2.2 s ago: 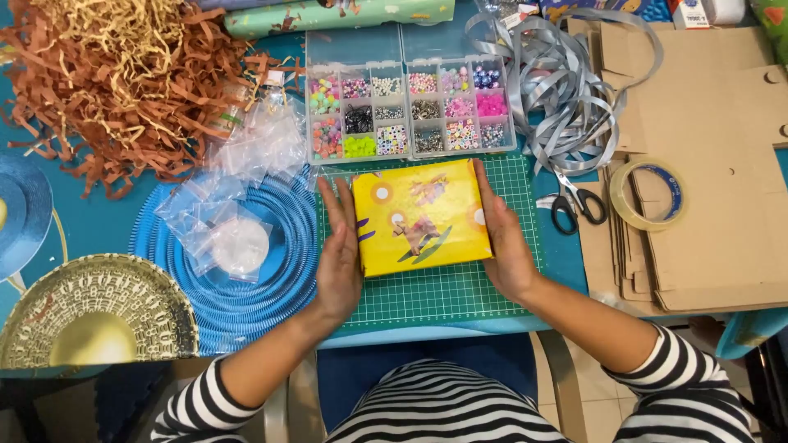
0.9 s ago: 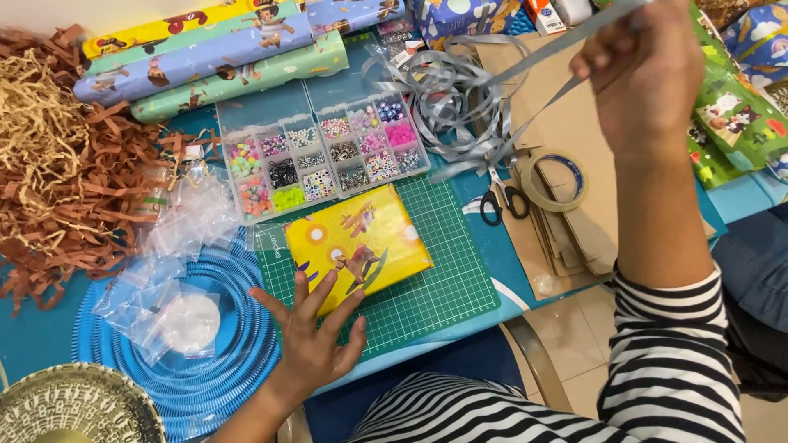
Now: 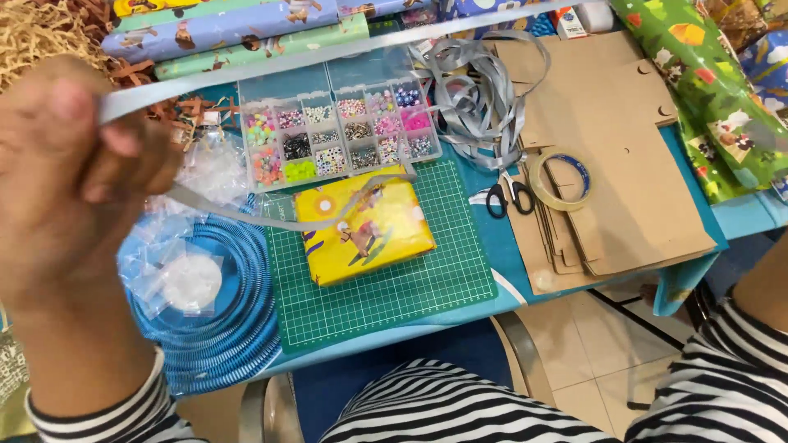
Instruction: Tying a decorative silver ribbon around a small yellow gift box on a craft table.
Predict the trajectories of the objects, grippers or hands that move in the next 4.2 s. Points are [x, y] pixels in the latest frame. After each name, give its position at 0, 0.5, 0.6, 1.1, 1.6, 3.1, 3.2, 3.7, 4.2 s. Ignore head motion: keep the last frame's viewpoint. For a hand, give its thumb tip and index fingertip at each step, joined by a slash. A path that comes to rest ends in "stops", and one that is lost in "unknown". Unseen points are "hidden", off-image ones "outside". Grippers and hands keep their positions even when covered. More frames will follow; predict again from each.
yellow wrapped gift box: [364, 225] [364, 225] [364, 225] [364, 225] [364, 225] [375, 232] [371, 236] [366, 248] [368, 235]
length of silver ribbon: [351, 48] [369, 218] [359, 231] [399, 272] [393, 294] [328, 266] [325, 266] [425, 228] [435, 252]
left hand: [75, 99]/[122, 145] outside/[17, 340] [183, 303]/[197, 303] [252, 311]/[254, 312] [10, 387]/[24, 359] [347, 309]/[331, 268] [345, 307]/[328, 270] [347, 326]/[311, 254] [373, 356]/[316, 259]

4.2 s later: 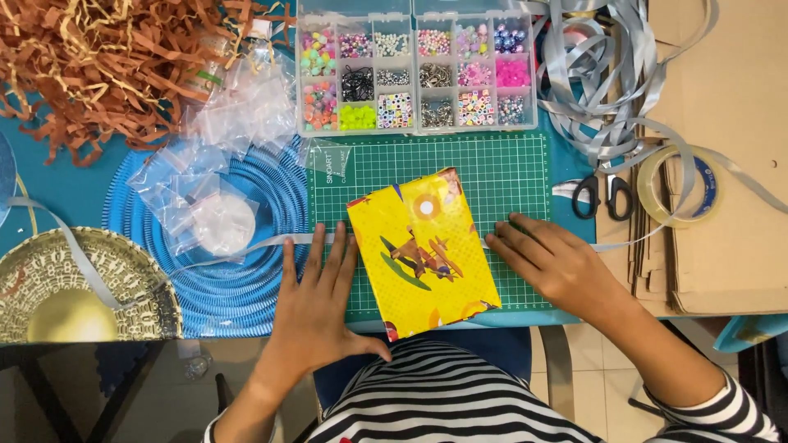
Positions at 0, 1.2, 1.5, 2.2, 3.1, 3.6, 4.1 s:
yellow wrapped gift box: [424, 255] [424, 255] [424, 255] [424, 255] [424, 255] [424, 255] [429, 238]
length of silver ribbon: [485, 242] [379, 245] [377, 246] [494, 239] [498, 225] [362, 244] [359, 242]
left hand: [399, 354]/[355, 237] [379, 293]/[353, 241] [337, 252]/[327, 247] [197, 252]/[259, 240] outside/[376, 13] [74, 145]/[26, 130] [341, 242]/[333, 239]
right hand: [515, 247]/[492, 237] [503, 234]/[498, 232] [508, 237]/[498, 234] [662, 230]/[638, 221] [534, 105]/[525, 49] [755, 166]/[709, 130] [435, 311]/[418, 272]

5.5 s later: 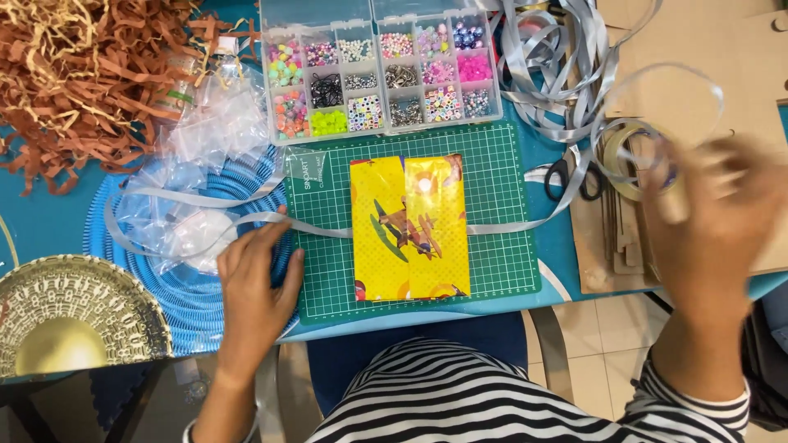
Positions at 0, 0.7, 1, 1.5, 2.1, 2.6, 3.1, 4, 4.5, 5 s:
yellow wrapped gift box: [410, 228] [410, 228] [410, 228] [410, 228] [410, 228] [410, 228] [410, 228] [413, 228] [402, 252] [393, 253]
length of silver ribbon: [474, 229] [472, 232] [481, 252] [497, 202] [425, 217] [423, 219] [424, 218] [418, 228] [405, 248] [397, 249]
left hand: [301, 255]/[289, 224] [347, 251]/[333, 198] [433, 238]/[449, 160] [516, 138]/[487, 156] [324, 172]/[335, 173] [298, 233]/[316, 228] [369, 204]/[370, 196] [369, 178]/[365, 184] [330, 242]/[330, 247] [310, 245]/[310, 261]
right hand: [658, 161]/[675, 135] [554, 213]/[567, 159] [609, 199]/[572, 95] [541, 102]/[514, 102] [651, 202]/[631, 192] [527, 295]/[514, 260] [472, 245]/[479, 232] [493, 268]/[486, 259] [493, 263]/[498, 273] [492, 248]/[495, 256]

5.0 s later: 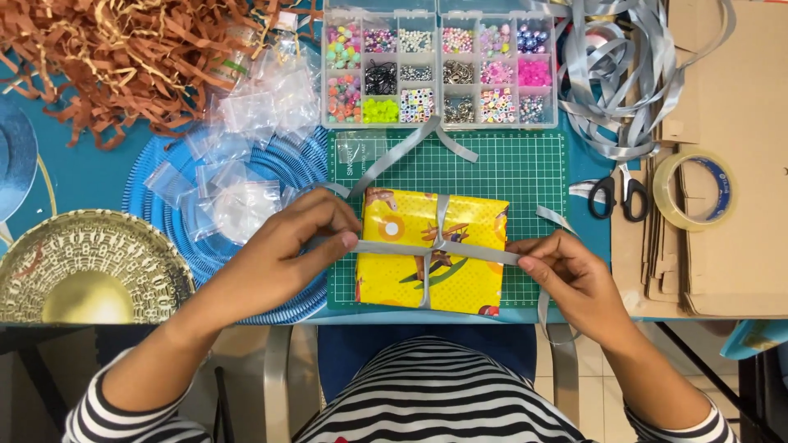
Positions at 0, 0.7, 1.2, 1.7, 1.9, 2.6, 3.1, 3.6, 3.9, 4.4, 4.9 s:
yellow wrapped gift box: [431, 252] [429, 253] [426, 253] [426, 254] [426, 254] [425, 255] [434, 252] [469, 311] [482, 314] [449, 283] [441, 282]
length of silver ribbon: [435, 249] [430, 252] [428, 253] [429, 252] [428, 252] [428, 254] [427, 253] [469, 307] [479, 296] [446, 277] [441, 278]
left hand: [353, 234]/[350, 250] [342, 247]/[337, 260] [339, 241]/[338, 253] [347, 240]/[345, 249] [352, 243]/[354, 247] [354, 238]/[354, 238] [361, 222]/[375, 210] [360, 285]/[357, 284] [372, 325]/[373, 331] [361, 308]/[379, 326] [393, 307]/[392, 293]
right hand: [525, 260]/[526, 268] [527, 258]/[528, 268] [527, 258]/[531, 269] [510, 264]/[510, 272] [493, 261]/[499, 267] [476, 250]/[489, 255] [534, 240]/[541, 235] [561, 271]/[555, 257] [564, 253]/[549, 247] [532, 310]/[520, 300] [497, 292]/[480, 282]

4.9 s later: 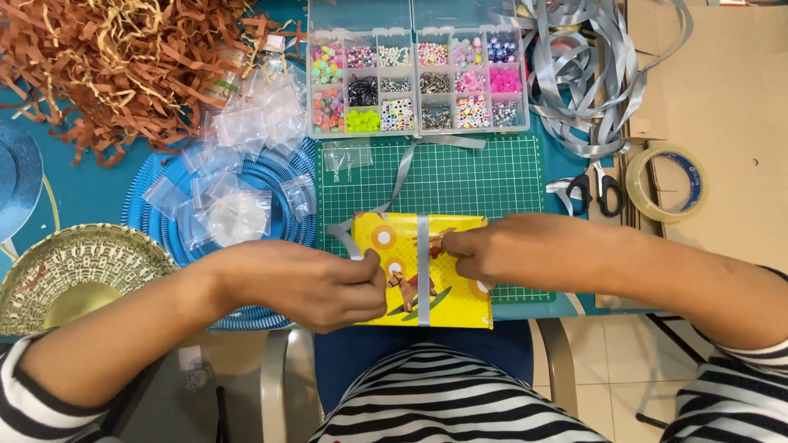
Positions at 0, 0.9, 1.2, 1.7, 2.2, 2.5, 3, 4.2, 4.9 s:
left hand: [375, 294]/[375, 282] [390, 269]/[402, 270] [393, 271]/[413, 262] [404, 266]/[419, 228] [411, 267]/[423, 257] [411, 268]/[411, 268] [428, 290]/[406, 221] [425, 280]/[404, 250] [423, 273]/[415, 247]
right hand: [480, 281]/[463, 273] [435, 276]/[435, 261] [437, 267]/[439, 262] [441, 266]/[432, 259] [434, 286]/[436, 263] [440, 297]/[438, 289] [372, 271]/[401, 270] [470, 144]/[456, 137] [442, 276]/[455, 269]

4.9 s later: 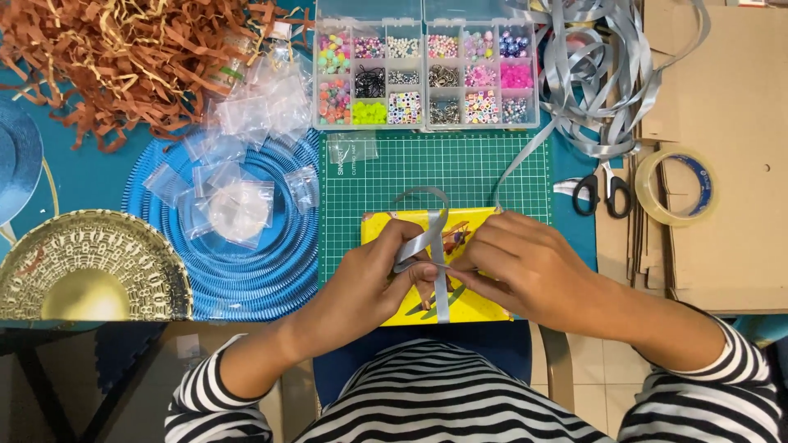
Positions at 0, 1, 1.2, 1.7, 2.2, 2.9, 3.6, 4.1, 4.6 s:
yellow wrapped gift box: [436, 267] [436, 267] [436, 267] [436, 267] [436, 267] [436, 267] [436, 267] [423, 256] [423, 247]
length of silver ribbon: [440, 265] [447, 261] [451, 260] [447, 267] [444, 258] [444, 256] [445, 260] [432, 251] [427, 246]
left hand: [429, 270]/[421, 243] [446, 285]/[441, 284] [452, 283]/[441, 286] [473, 326]/[467, 313] [456, 321]/[453, 310] [459, 323]/[447, 314] [461, 314]/[446, 314] [420, 301]/[410, 293] [401, 292]/[408, 294]
right hand: [449, 273]/[463, 267] [455, 259]/[438, 246] [459, 246]/[452, 248] [448, 234]/[459, 238] [454, 212]/[452, 211] [431, 161]/[455, 147] [462, 219]/[426, 199] [460, 200]/[460, 203] [468, 195]/[452, 203]

